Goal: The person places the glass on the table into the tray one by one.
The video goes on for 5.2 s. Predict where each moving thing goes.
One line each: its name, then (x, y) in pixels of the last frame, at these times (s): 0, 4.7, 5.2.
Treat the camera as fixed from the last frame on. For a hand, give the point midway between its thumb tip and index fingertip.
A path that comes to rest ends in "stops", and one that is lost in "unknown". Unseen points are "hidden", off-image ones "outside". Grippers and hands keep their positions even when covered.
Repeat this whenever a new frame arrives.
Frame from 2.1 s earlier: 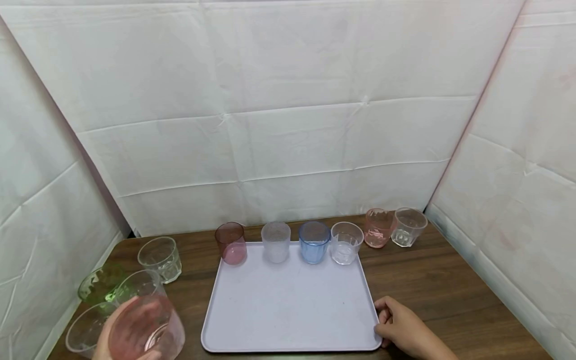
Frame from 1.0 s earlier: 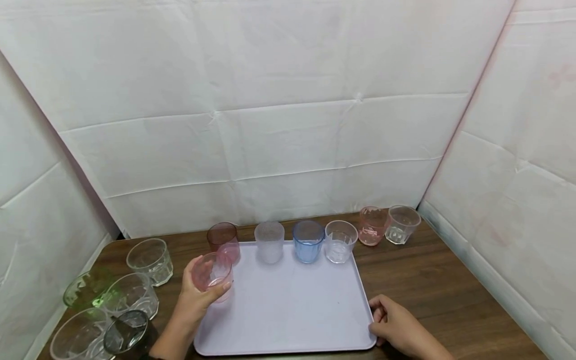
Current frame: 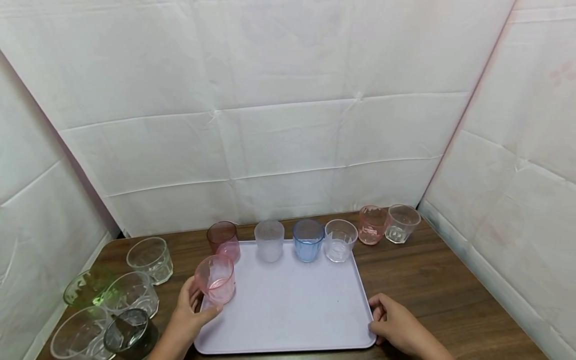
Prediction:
clear faceted glass: (84, 338) hidden (111, 294)

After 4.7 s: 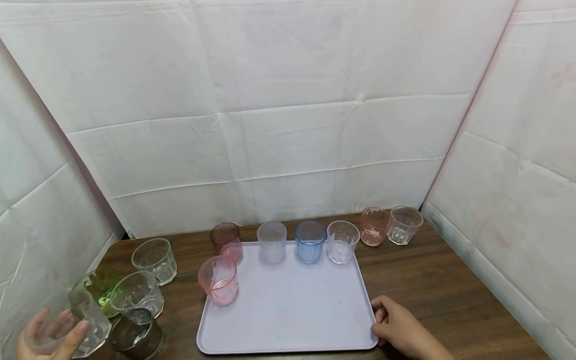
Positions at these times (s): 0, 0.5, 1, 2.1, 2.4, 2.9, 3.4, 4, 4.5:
clear faceted glass: hidden (116, 294) (188, 272) (262, 276) (266, 277) (269, 276) stops

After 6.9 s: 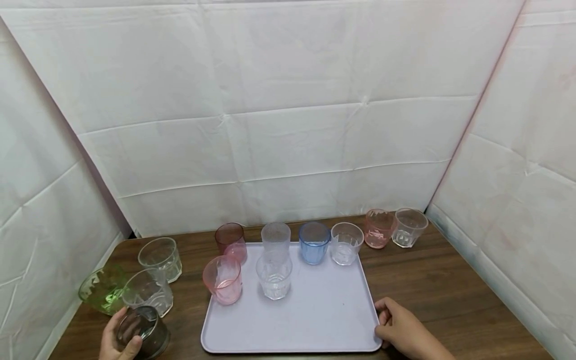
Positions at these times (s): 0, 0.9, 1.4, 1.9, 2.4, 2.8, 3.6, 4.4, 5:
dark gray glass: hidden (146, 332) (151, 332) (157, 326) (184, 303) (222, 284) (308, 271) (321, 275) (319, 274)

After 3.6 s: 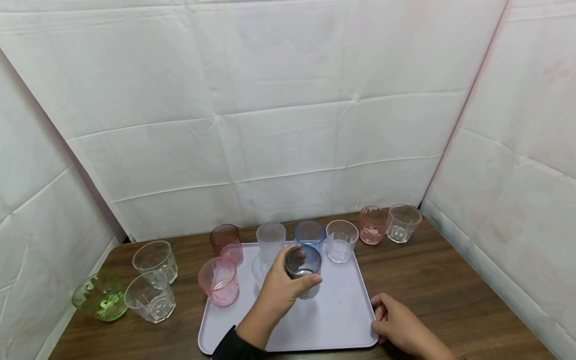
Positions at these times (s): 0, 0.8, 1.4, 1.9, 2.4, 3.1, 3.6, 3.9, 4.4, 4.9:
dark gray glass: (303, 269) (317, 272) (314, 272) stops
clear faceted glass: (150, 298) (150, 298) (150, 298) (150, 298) (150, 298) (150, 298) (150, 298) (150, 298) (158, 296) (164, 298)
left hand: (312, 256) (324, 263) (313, 274) (288, 329) (170, 301) (113, 295) (138, 286) (155, 284) (171, 283) (175, 283)

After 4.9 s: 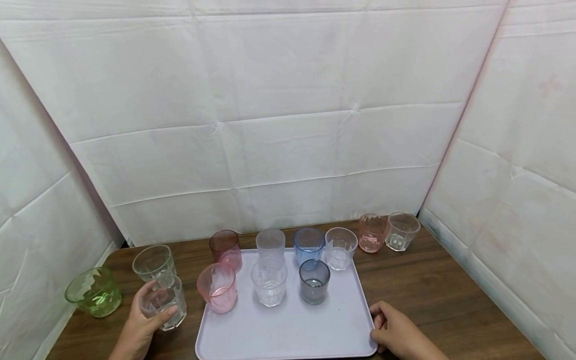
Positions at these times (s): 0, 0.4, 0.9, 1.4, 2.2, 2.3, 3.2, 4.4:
clear faceted glass: (164, 303) (154, 297) (165, 270) (233, 264) (345, 278) (354, 279) (357, 285) (353, 289)
left hand: (173, 288) (165, 284) (178, 260) (244, 255) (350, 268) (358, 270) (356, 276) (311, 316)

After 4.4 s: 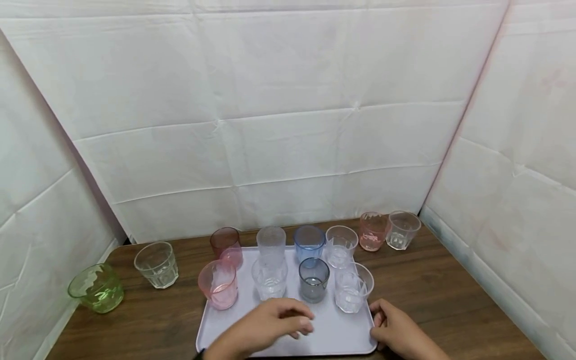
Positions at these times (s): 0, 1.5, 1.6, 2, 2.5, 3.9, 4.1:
green translucent glass: (96, 288) (96, 288) (98, 288) (103, 288) (115, 301) (206, 326) (211, 327)
left hand: (311, 314) (83, 283) unknown

